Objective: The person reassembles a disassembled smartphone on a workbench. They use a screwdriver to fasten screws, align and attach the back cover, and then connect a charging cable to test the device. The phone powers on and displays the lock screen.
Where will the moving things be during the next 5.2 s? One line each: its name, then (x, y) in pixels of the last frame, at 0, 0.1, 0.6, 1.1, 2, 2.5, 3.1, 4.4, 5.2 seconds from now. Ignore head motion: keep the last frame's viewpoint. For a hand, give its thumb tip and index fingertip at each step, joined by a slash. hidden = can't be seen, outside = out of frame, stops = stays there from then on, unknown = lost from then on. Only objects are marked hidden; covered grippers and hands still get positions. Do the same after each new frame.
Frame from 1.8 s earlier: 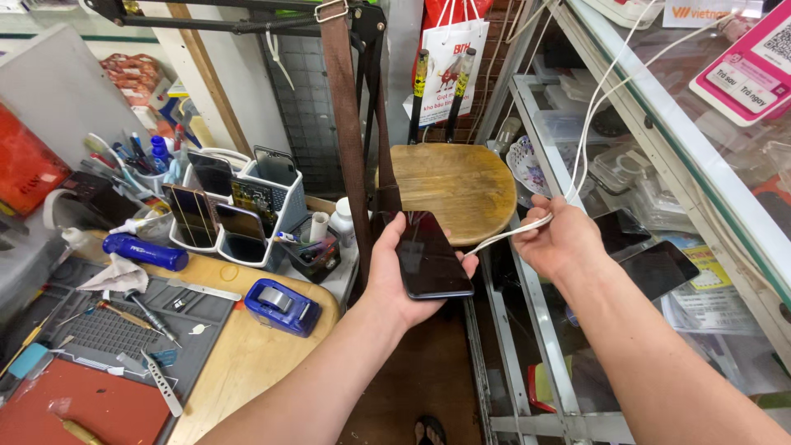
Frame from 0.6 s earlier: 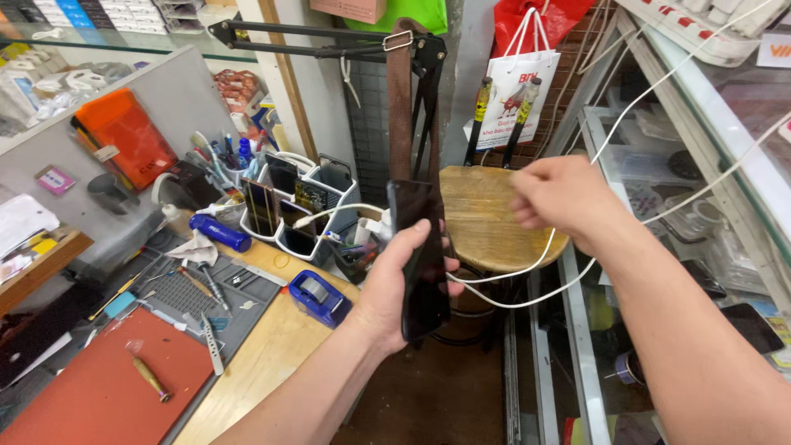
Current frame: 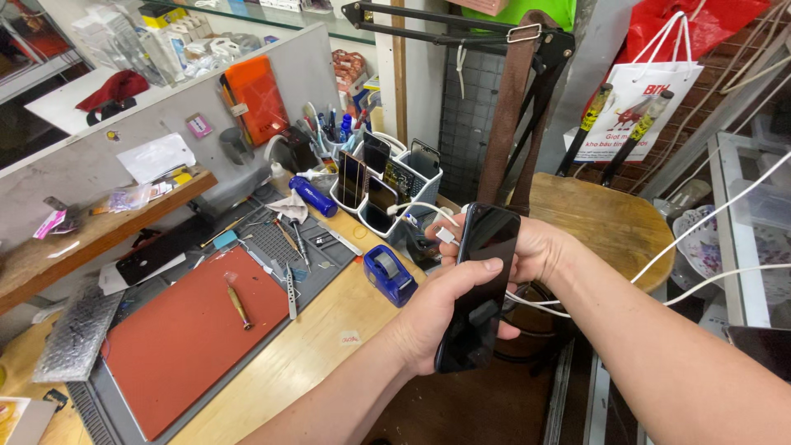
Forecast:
black smartphone: (477, 289) (475, 288) (369, 252) (340, 231) (289, 203) (291, 200) (276, 190) (267, 202) (270, 202)
white charging cable: (541, 304) (539, 301) (510, 272) (608, 253) (533, 222) (520, 229) (526, 248) (402, 293) (394, 300)
second white charging cable: (552, 311) (551, 308) (533, 276) (522, 318) hidden hidden hidden hidden hidden
left hand: (491, 260)/(513, 267) (488, 257)/(511, 268) (337, 211)/(394, 206) (307, 190)/(361, 192) (243, 178)/(295, 174) (231, 200)/(302, 171) (207, 181)/(299, 164) (194, 193)/(283, 169) (196, 185)/(283, 164)
right hand: (450, 222)/(433, 234) (448, 216)/(432, 231) (455, 236)/(436, 240) (384, 256)/(385, 251) (352, 228)/(344, 240) (322, 222)/(317, 234) (324, 222)/(325, 238) (310, 209)/(309, 230) (313, 194)/(305, 229)

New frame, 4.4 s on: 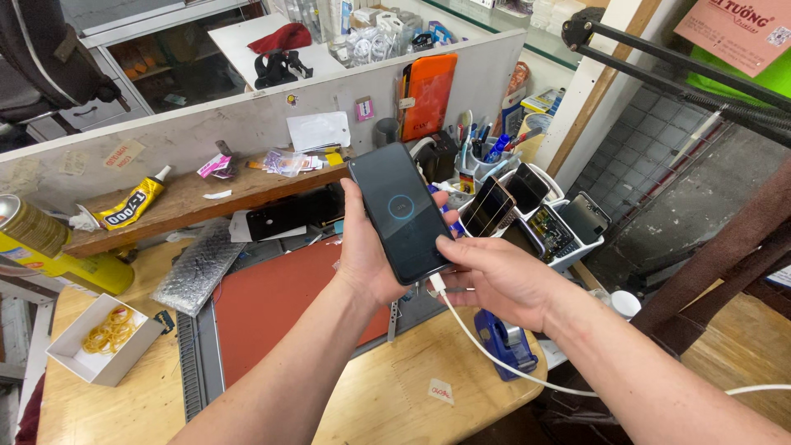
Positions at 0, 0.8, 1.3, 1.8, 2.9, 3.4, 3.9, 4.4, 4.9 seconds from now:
black smartphone: (400, 213) (403, 212) (403, 214) (402, 217) (401, 222) (400, 226) (410, 234) stops
white charging cable: (513, 371) (500, 373) (497, 378) (497, 381) (497, 387) (499, 392) (503, 403) stops
left hand: (337, 179)/(429, 184) (342, 173)/(429, 179) (342, 173)/(430, 186) (343, 173)/(430, 188) (341, 180)/(429, 191) (340, 186)/(428, 197) (356, 184)/(443, 203) stops
right hand: (444, 238)/(430, 256) (451, 223)/(426, 252) (448, 234)/(428, 260) (446, 237)/(428, 261) (442, 242)/(428, 265) (441, 248)/(424, 272) (440, 195)/(431, 163) (440, 205)/(432, 193) (452, 186)/(437, 165)

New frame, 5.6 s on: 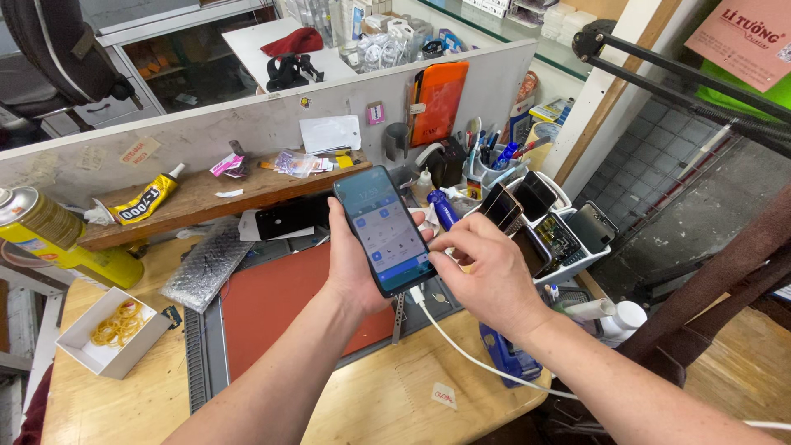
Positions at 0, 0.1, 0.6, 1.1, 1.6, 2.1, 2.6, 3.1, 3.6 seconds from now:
black smartphone: (386, 230) (387, 230) (395, 230) (397, 231) (395, 230) (395, 230) (397, 227) (404, 234) (408, 239)
white charging cable: (497, 372) (498, 372) (498, 377) (500, 382) (501, 382) (500, 381) (502, 378) (508, 378) (734, 408)
left hand: (328, 195)/(420, 210) (328, 195)/(417, 208) (340, 194)/(430, 211) (340, 194)/(429, 214) (339, 193)/(427, 206) (337, 192)/(427, 206) (338, 191)/(424, 200) (350, 197)/(429, 216) (384, 218)/(402, 237)
right hand: (434, 257)/(436, 248) (434, 262)/(436, 253) (427, 260)/(431, 230) (437, 250)/(432, 231) (440, 254)/(438, 235) (438, 259)/(438, 239) (431, 277)/(434, 237) (440, 246)/(440, 229) (440, 261)/(439, 251)

